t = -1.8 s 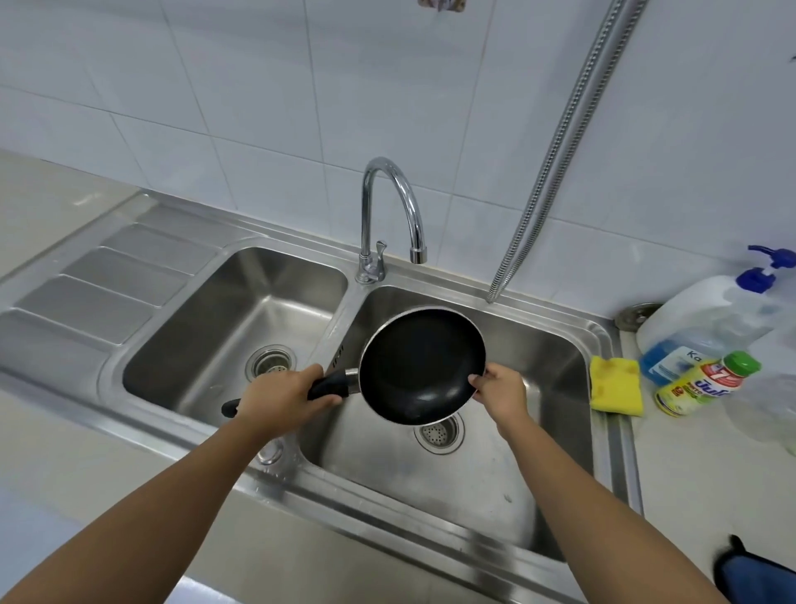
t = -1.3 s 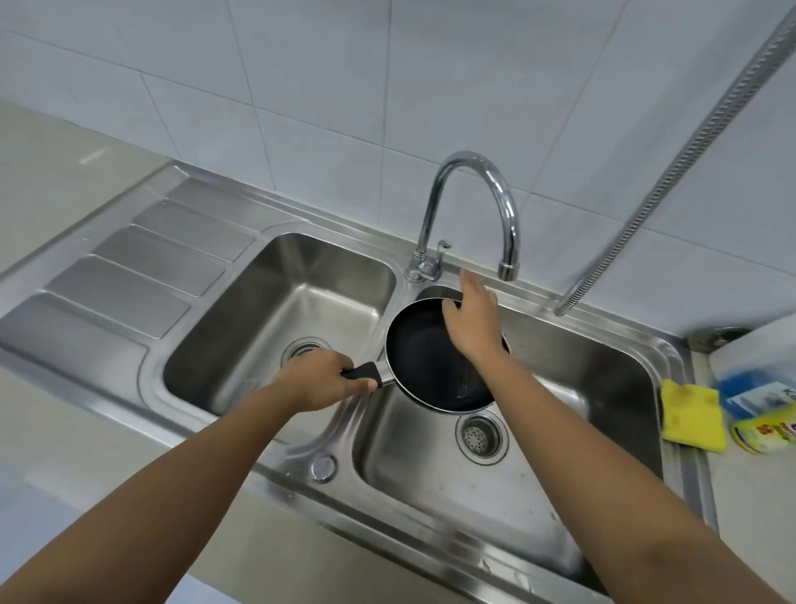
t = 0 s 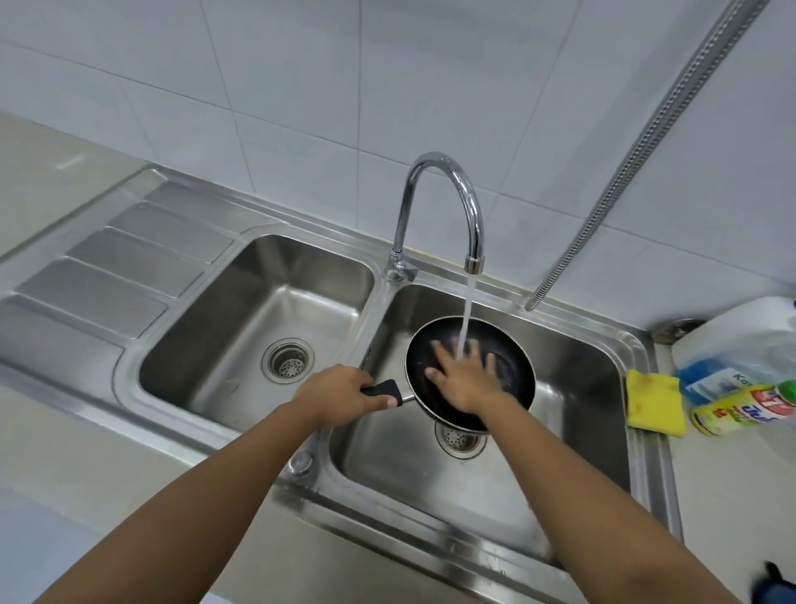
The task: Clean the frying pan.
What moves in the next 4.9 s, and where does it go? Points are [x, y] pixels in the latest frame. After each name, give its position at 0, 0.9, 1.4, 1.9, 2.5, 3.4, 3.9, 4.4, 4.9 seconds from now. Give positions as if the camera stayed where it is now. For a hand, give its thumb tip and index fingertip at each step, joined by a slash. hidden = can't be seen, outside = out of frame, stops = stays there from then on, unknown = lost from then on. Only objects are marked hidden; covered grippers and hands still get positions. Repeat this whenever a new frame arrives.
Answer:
black frying pan: [470, 374] [455, 367] [440, 365] [421, 363] [441, 365] [536, 401] [596, 421] [632, 461] [598, 440]
blue cloth: [777, 588] [777, 588] [777, 588] [777, 588] [777, 588] [777, 588] [777, 588] outside [679, 550]
left hand: [394, 398]/[359, 402] [388, 393]/[355, 398] [371, 392]/[337, 400] [351, 388]/[318, 393] [363, 384]/[334, 385] [434, 419]/[410, 414] [497, 427]/[463, 418] [536, 452]/[496, 445] [512, 443]/[467, 441]
right hand: [428, 365]/[443, 339] [435, 401]/[437, 410] [407, 325]/[418, 303] [421, 284]/[421, 228] [488, 393]/[482, 374] [589, 422]/[595, 392] [653, 463]/[677, 433] outside [770, 542]/[745, 533]

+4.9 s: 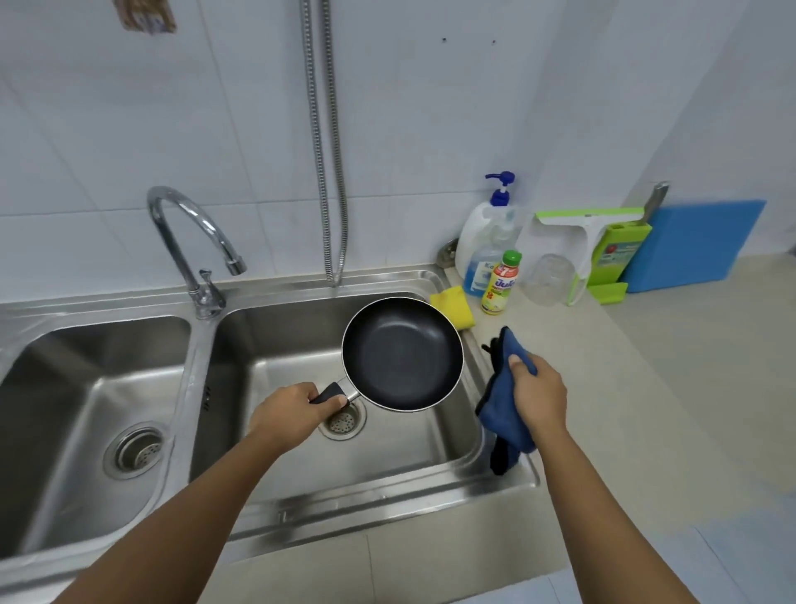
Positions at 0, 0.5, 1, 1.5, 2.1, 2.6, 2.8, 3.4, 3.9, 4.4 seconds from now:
black frying pan: [402, 354] [237, 396] [179, 409] [176, 410] [174, 404] [174, 408] [179, 403] [179, 409] [176, 407] [178, 415]
blue cloth: [506, 401] [293, 378] [214, 404] [188, 438] [181, 413] [251, 422] [198, 429] [252, 423] [195, 415] [209, 400]
left hand: [342, 392]/[308, 413] [181, 447]/[130, 499] [100, 472]/[45, 520] [92, 468]/[41, 505] [97, 466]/[43, 505] [102, 450]/[44, 492] [105, 458]/[52, 497] [108, 463]/[54, 507] [101, 460]/[51, 502] [100, 468]/[49, 509]
right hand: [517, 357]/[509, 361] [268, 340]/[255, 335] [175, 388]/[196, 365] [150, 441]/[122, 433] [149, 431]/[139, 396] [202, 432]/[187, 453] [149, 429]/[127, 426] [204, 436]/[198, 445] [161, 418]/[145, 421] [196, 432]/[163, 396]

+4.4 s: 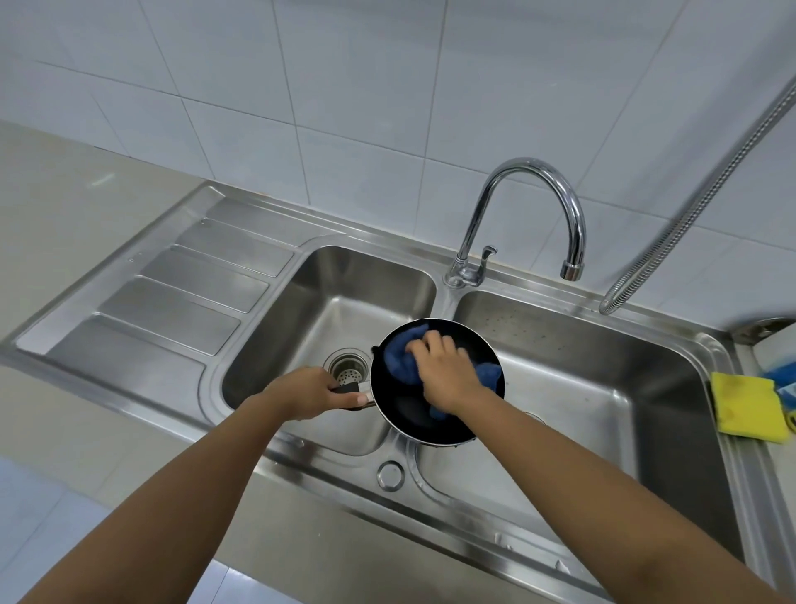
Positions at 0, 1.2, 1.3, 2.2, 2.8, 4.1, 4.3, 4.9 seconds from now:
black frying pan: [437, 382] [436, 382] [437, 382] [474, 334] [501, 334] [795, 358] [783, 378] outside
blue cloth: [429, 365] [460, 427] [456, 423] [513, 344] [523, 357] [731, 435] outside outside
left hand: [370, 398]/[322, 408] [365, 416]/[337, 388] [364, 418]/[339, 398] [427, 390]/[374, 405] [443, 408]/[404, 418] [731, 465]/[690, 500] [744, 477]/[690, 508] [792, 470]/[743, 493]
right hand: [433, 400]/[416, 352] [480, 454]/[453, 417] [483, 451]/[464, 407] [480, 350]/[513, 321] [490, 371]/[521, 329] [778, 377]/[764, 370] [781, 399]/outside outside

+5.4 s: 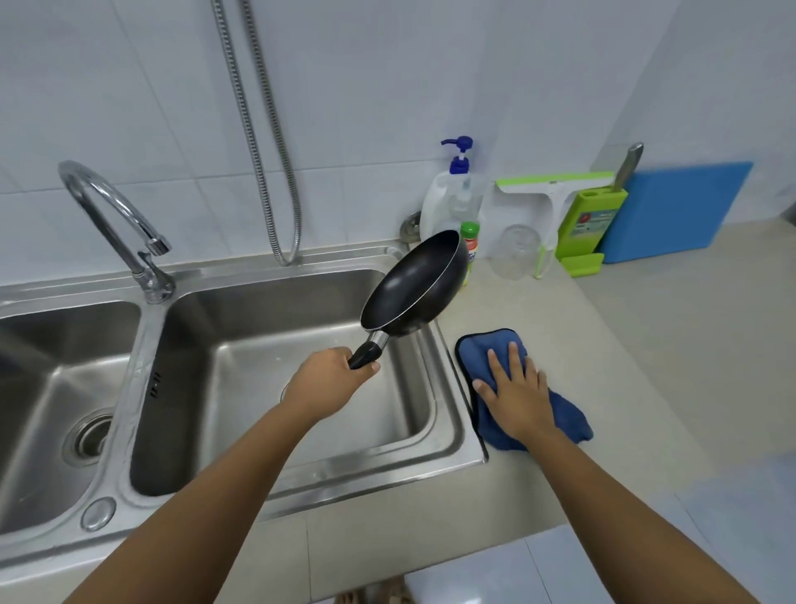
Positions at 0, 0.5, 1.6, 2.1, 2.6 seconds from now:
black frying pan: [417, 284] [488, 300] outside [750, 279] [673, 289]
left hand: [374, 359]/[345, 379] [422, 374]/[404, 374] outside [761, 344]/[754, 358] [715, 342]/[719, 347]
right hand: [480, 381]/[495, 350] [533, 333]/[559, 329] outside [787, 312]/[794, 289] [701, 310]/[687, 288]

